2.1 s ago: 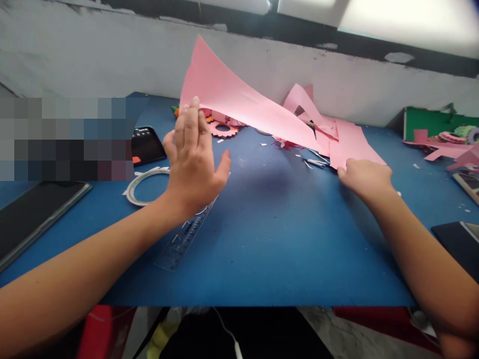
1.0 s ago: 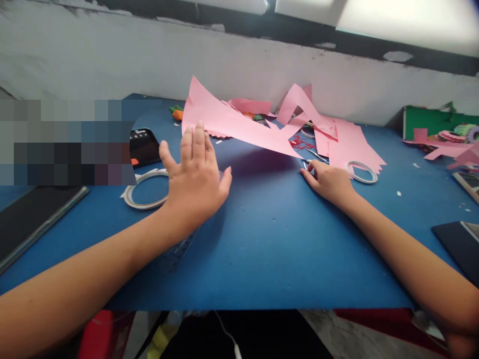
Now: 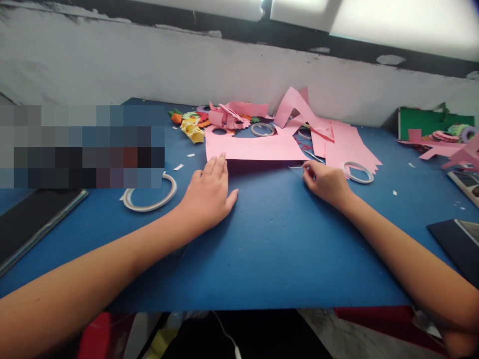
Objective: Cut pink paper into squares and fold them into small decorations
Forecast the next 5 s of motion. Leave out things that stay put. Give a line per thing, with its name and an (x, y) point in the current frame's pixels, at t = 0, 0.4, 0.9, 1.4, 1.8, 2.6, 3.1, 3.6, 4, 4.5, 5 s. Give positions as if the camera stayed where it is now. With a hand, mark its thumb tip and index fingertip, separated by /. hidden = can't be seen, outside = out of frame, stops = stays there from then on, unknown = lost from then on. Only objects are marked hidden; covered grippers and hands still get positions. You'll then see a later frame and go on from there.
L-shaped pink paper sheet: (256, 149) (259, 155) (257, 158) (271, 165) (277, 184) (285, 200) (285, 200) (280, 197) stops
thin white strip of tape: (297, 168) (294, 169) (300, 165) hidden hidden (301, 161) (295, 171) (287, 181) (280, 191) (268, 206) hidden
left hand: (234, 189)/(225, 162) (238, 193)/(232, 175) (241, 192)/(230, 188) (248, 191)/(250, 186) (248, 202)/(252, 211) (250, 210)/(237, 222) (255, 221)/(236, 230) (261, 220)/(250, 227) (265, 214)/(273, 204) (261, 208)/(258, 216) (263, 215)/(259, 221)
right hand: (306, 171)/(304, 170) (304, 171)/(302, 172) (303, 171)/(301, 174) (305, 170)/(304, 171) (310, 168)/(309, 170) (308, 168)/(307, 168) (306, 170)/(305, 172) (294, 185)/(293, 186) (276, 215)/(273, 214) (279, 209)/(276, 211) (275, 214)/(272, 216)

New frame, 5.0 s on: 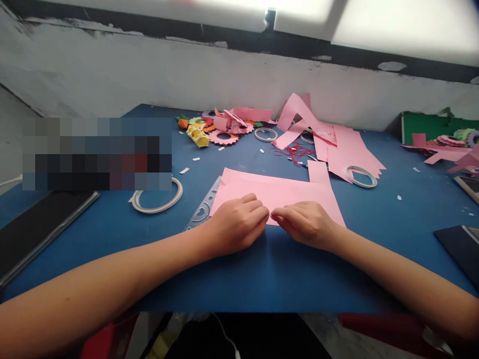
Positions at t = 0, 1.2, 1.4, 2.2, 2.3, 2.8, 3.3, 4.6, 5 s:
left hand: (267, 218)/(262, 224) (268, 216)/(268, 219) (269, 216)/(270, 218) (267, 217)/(267, 225) (267, 216)/(267, 224) (270, 217)/(271, 220) (268, 220)/(269, 227) (268, 219)/(274, 223) (269, 219)/(272, 223)
right hand: (278, 217)/(275, 219) (280, 216)/(276, 217) (278, 217)/(275, 218) (283, 229)/(275, 225) (284, 228)/(275, 225) (280, 218)/(277, 219) (281, 221)/(274, 220) (277, 222)/(275, 222) (281, 221)/(276, 221)

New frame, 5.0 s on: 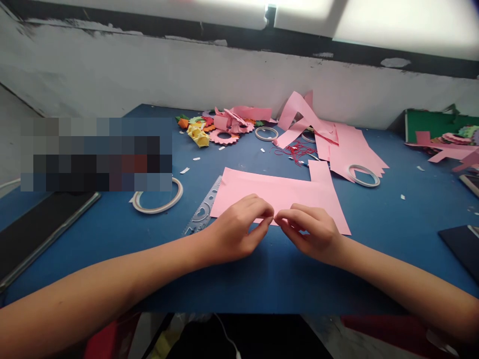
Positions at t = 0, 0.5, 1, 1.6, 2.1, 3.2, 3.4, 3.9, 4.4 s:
right hand: (282, 221)/(277, 222) (284, 224)/(278, 221) (282, 219)/(278, 219) (279, 220)/(276, 220) (286, 231)/(277, 226) (281, 223)/(275, 217) stops

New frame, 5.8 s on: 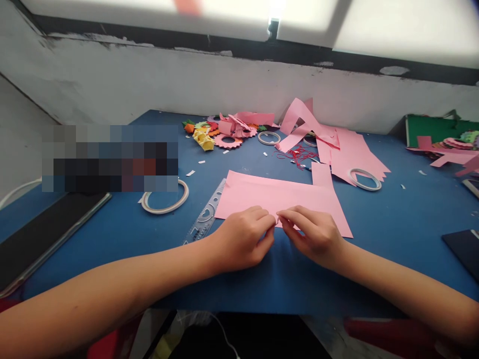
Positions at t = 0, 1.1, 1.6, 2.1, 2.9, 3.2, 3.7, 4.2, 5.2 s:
L-shaped pink paper sheet: (287, 199) (287, 199) (287, 199) (287, 199) (292, 207) (292, 207) (292, 207) (289, 208) (276, 196)
clear plastic stencil ruler: (203, 223) (203, 223) (203, 223) (203, 223) (195, 239) (189, 222) (180, 199) (228, 214) (226, 204)
left hand: (272, 229)/(270, 237) (273, 228)/(271, 235) (274, 247)/(272, 252) (232, 165)/(226, 155) (225, 221)/(240, 191) (218, 205)/(236, 193) (218, 183)/(227, 175) (259, 212)/(263, 199) (224, 176)/(228, 174)
right hand: (284, 220)/(277, 218) (287, 225)/(281, 229) (277, 231)/(295, 240) (284, 231)/(296, 239) (268, 239)/(269, 208) (269, 237)/(269, 208) (271, 234)/(271, 209) (314, 185)/(322, 186) (309, 190)/(316, 179)

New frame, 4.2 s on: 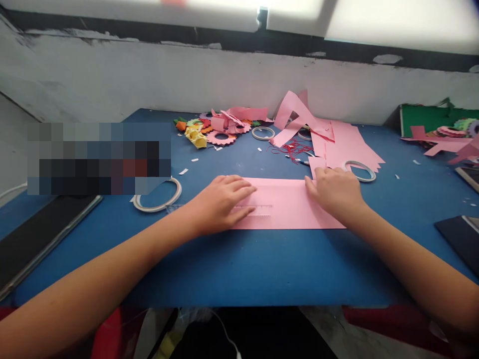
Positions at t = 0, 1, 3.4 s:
L-shaped pink paper sheet: (284, 202) (272, 191) (267, 179)
clear plastic stencil ruler: (221, 210) (221, 198) (221, 198)
left hand: (253, 208)/(257, 194) (217, 173)/(222, 171) unknown

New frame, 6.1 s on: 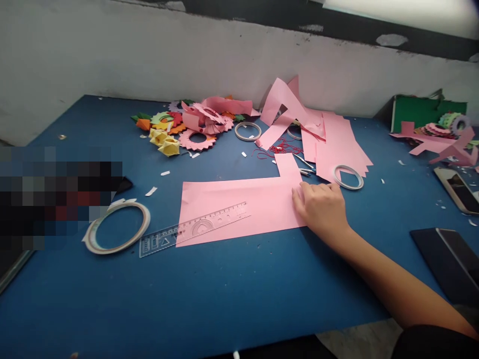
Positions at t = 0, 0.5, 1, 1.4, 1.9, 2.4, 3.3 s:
clear plastic stencil ruler: (195, 228) (195, 228) (195, 228) (195, 228) (195, 228) (233, 214) (234, 213)
right hand: (297, 189)/(305, 196) (296, 190)/(305, 195) (296, 191)/(304, 195) (295, 192)/(305, 194) (294, 192)/(304, 193) (258, 232)/(243, 215) (274, 224)/(262, 214)

